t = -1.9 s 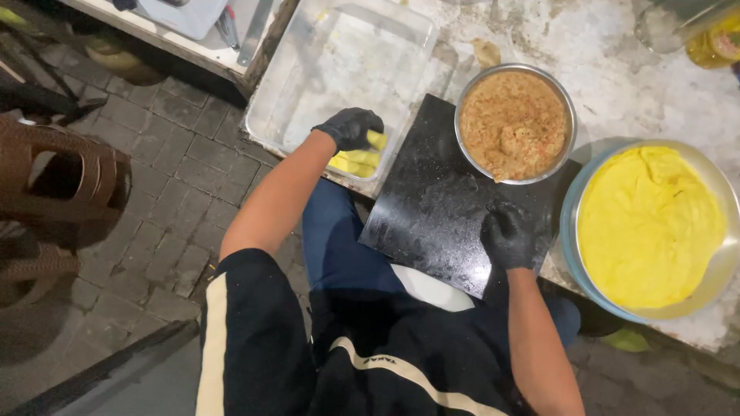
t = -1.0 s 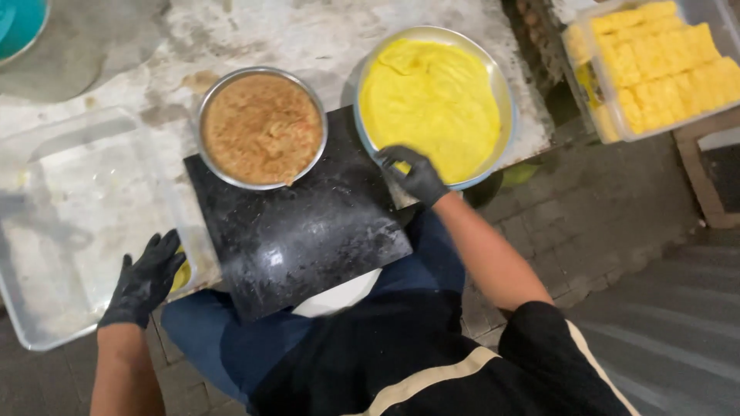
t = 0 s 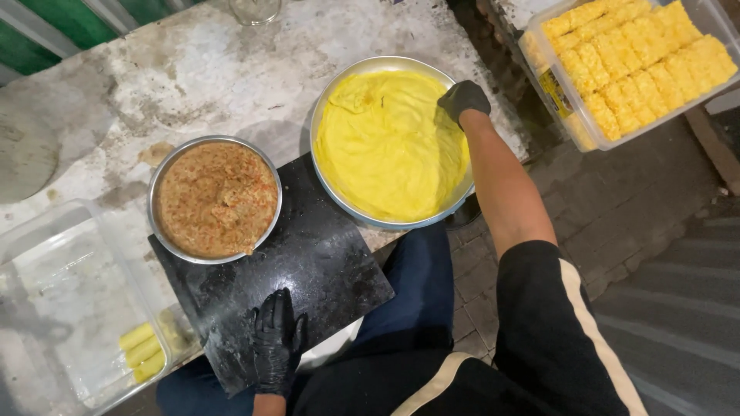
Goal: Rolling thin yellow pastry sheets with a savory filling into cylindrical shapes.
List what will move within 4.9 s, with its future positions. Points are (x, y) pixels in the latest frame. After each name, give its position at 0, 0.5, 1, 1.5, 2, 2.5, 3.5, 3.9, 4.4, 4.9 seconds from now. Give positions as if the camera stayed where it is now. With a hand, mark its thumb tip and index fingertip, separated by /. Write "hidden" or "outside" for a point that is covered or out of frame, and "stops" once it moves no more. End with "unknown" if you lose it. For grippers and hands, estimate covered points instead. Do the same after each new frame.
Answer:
thin yellow pastry sheet: hidden hidden hidden hidden (396, 118) (366, 117) (266, 348) (264, 336) (282, 317) (268, 309)
left hand: (302, 314)/(285, 292) (301, 314)/(285, 292) (301, 316)/(286, 294) (301, 316)/(286, 294) (298, 318)/(285, 297) (296, 322)/(284, 300) (253, 324)/(245, 313) (272, 276)/(271, 267) (286, 263)/(287, 250) (319, 345)/(309, 318)
right hand: (438, 100)/(441, 106) (439, 98)/(450, 101) (425, 88)/(425, 89) (413, 82)/(436, 75) (415, 84)/(411, 80) (375, 86)/(363, 66) (299, 311)/(292, 283) (293, 329)/(298, 296) (330, 320)/(341, 276) (332, 335)/(315, 316)

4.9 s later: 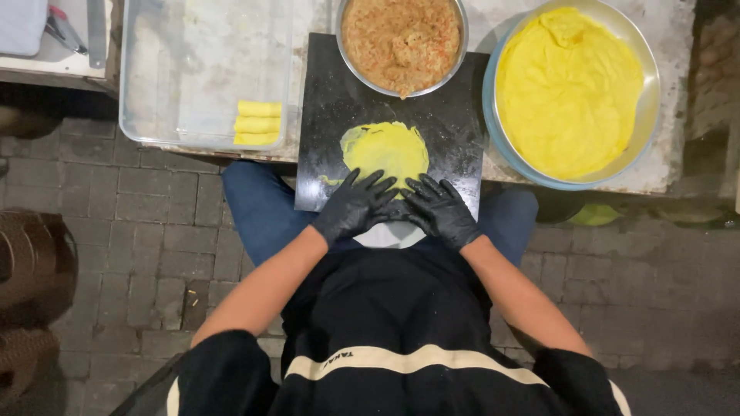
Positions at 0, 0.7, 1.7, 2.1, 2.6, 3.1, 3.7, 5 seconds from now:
portion of savory filling: hidden hidden hidden hidden (420, 76) (418, 74) (418, 80) (382, 176)
left hand: (390, 219)/(395, 193) (377, 204)/(378, 175) (376, 198)/(370, 168) (376, 198)/(371, 169) (374, 197)/(370, 169) (394, 127)/(389, 112) (402, 94)/(401, 91) (370, 176)/(373, 161)
right hand: (406, 218)/(404, 193) (414, 116)/(403, 69) (433, 109)/(424, 62) (425, 108)/(414, 67) (426, 108)/(419, 83) (423, 105)/(420, 79) (427, 95)/(419, 80) (390, 173)/(385, 165)

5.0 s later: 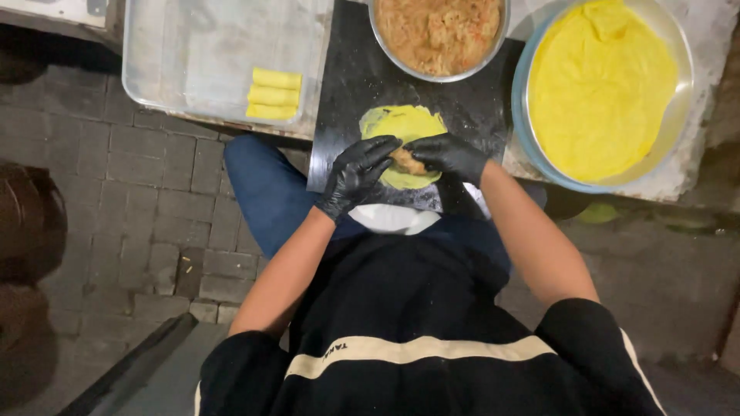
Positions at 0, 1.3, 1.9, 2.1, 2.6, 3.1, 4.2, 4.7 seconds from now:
left hand: (393, 160)/(399, 145) (407, 176)/(408, 153) (407, 181)/(409, 153) (396, 172)/(393, 157) (397, 167)/(391, 153) (382, 168)/(386, 153) (401, 186)/(395, 183) (406, 169)/(399, 165)
right hand: (411, 157)/(405, 148) (418, 174)/(428, 161) (430, 172)/(435, 167) (432, 166)/(439, 162) (511, 91)/(503, 84) (509, 14)/(506, 5) (427, 176)/(427, 158) (413, 170)/(417, 161)

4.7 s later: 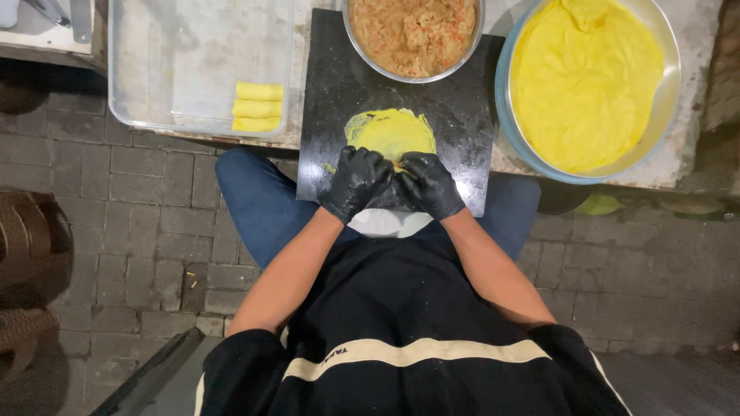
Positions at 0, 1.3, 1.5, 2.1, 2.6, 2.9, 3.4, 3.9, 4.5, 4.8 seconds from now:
left hand: (390, 173)/(383, 169) (391, 165)/(390, 152) (389, 166)/(389, 151) (366, 173)/(367, 161) (358, 171)/(359, 164) (359, 167)/(361, 159) (379, 166)/(382, 163) (377, 173)/(382, 169) (378, 151)/(383, 144) (380, 136)/(367, 119)
right hand: (396, 174)/(400, 164) (406, 170)/(413, 156) (429, 172)/(432, 162) (432, 167)/(433, 159) (395, 161)/(396, 154) (390, 170)/(392, 160) (391, 170)/(390, 161) (389, 169)/(381, 149) (384, 148)/(389, 120) (406, 143)/(439, 109)

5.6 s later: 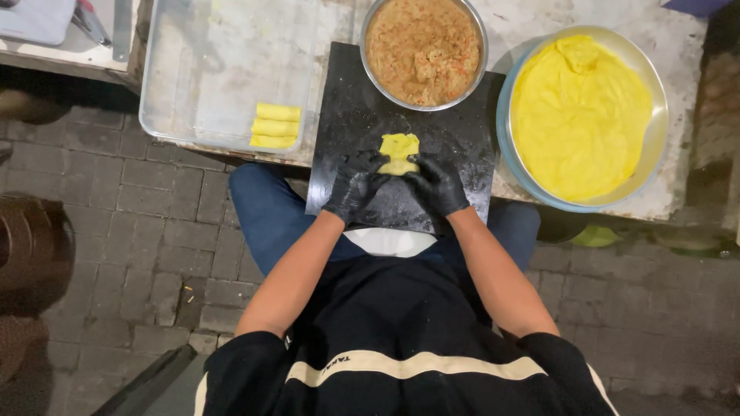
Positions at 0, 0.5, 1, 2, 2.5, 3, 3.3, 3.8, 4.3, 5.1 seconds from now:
thin yellow pastry sheet: (399, 155) (396, 154) (397, 149) (399, 150) (399, 163) (398, 159) (404, 161) (400, 171) (408, 173) (314, 153)
left hand: (392, 168)/(389, 144) (390, 164)/(388, 145) (390, 145)/(384, 123) (387, 160)/(388, 141) (389, 161)/(384, 140) (399, 170)/(397, 149) (394, 164)/(399, 147) (391, 180)/(393, 162) (406, 178)/(405, 166) (329, 152)/(326, 147)
right hand: (402, 172)/(410, 158) (406, 149)/(417, 139) (402, 166)/(405, 148) (402, 158)/(405, 140) (400, 172)/(407, 152) (411, 155)/(411, 148) (399, 166)/(405, 147) (401, 181)/(408, 157) (434, 174)/(435, 158) (437, 173)/(437, 161)

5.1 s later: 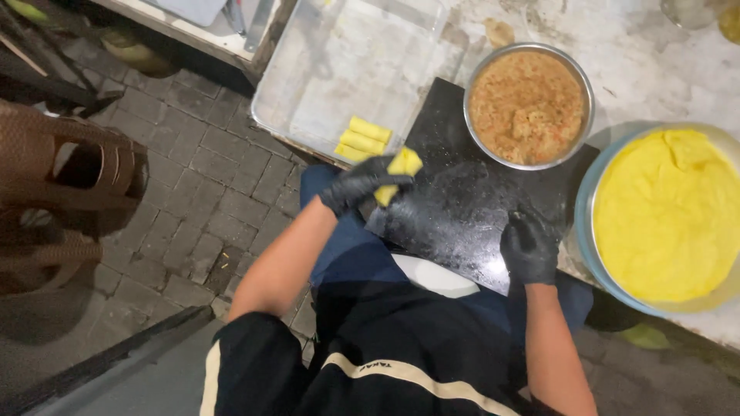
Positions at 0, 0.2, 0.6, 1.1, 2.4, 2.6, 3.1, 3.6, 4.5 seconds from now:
thin yellow pastry sheet: (398, 174) (372, 110) (385, 96) (382, 111) stops
left hand: (415, 179)/(412, 173) (389, 100)/(387, 106) (385, 110)/(390, 92) (377, 122)/(393, 109) (398, 90)/(392, 111) (423, 172)/(436, 164) (489, 230)/(498, 223) (493, 239)/(504, 222) (484, 235)/(494, 218)
right hand: (508, 224)/(512, 214) (509, 222)/(511, 211) (508, 218)/(512, 206) (508, 220)/(512, 210) (548, 232)/(548, 223) (628, 244)/(632, 236) outside (732, 158)/(723, 159) (737, 178)/outside

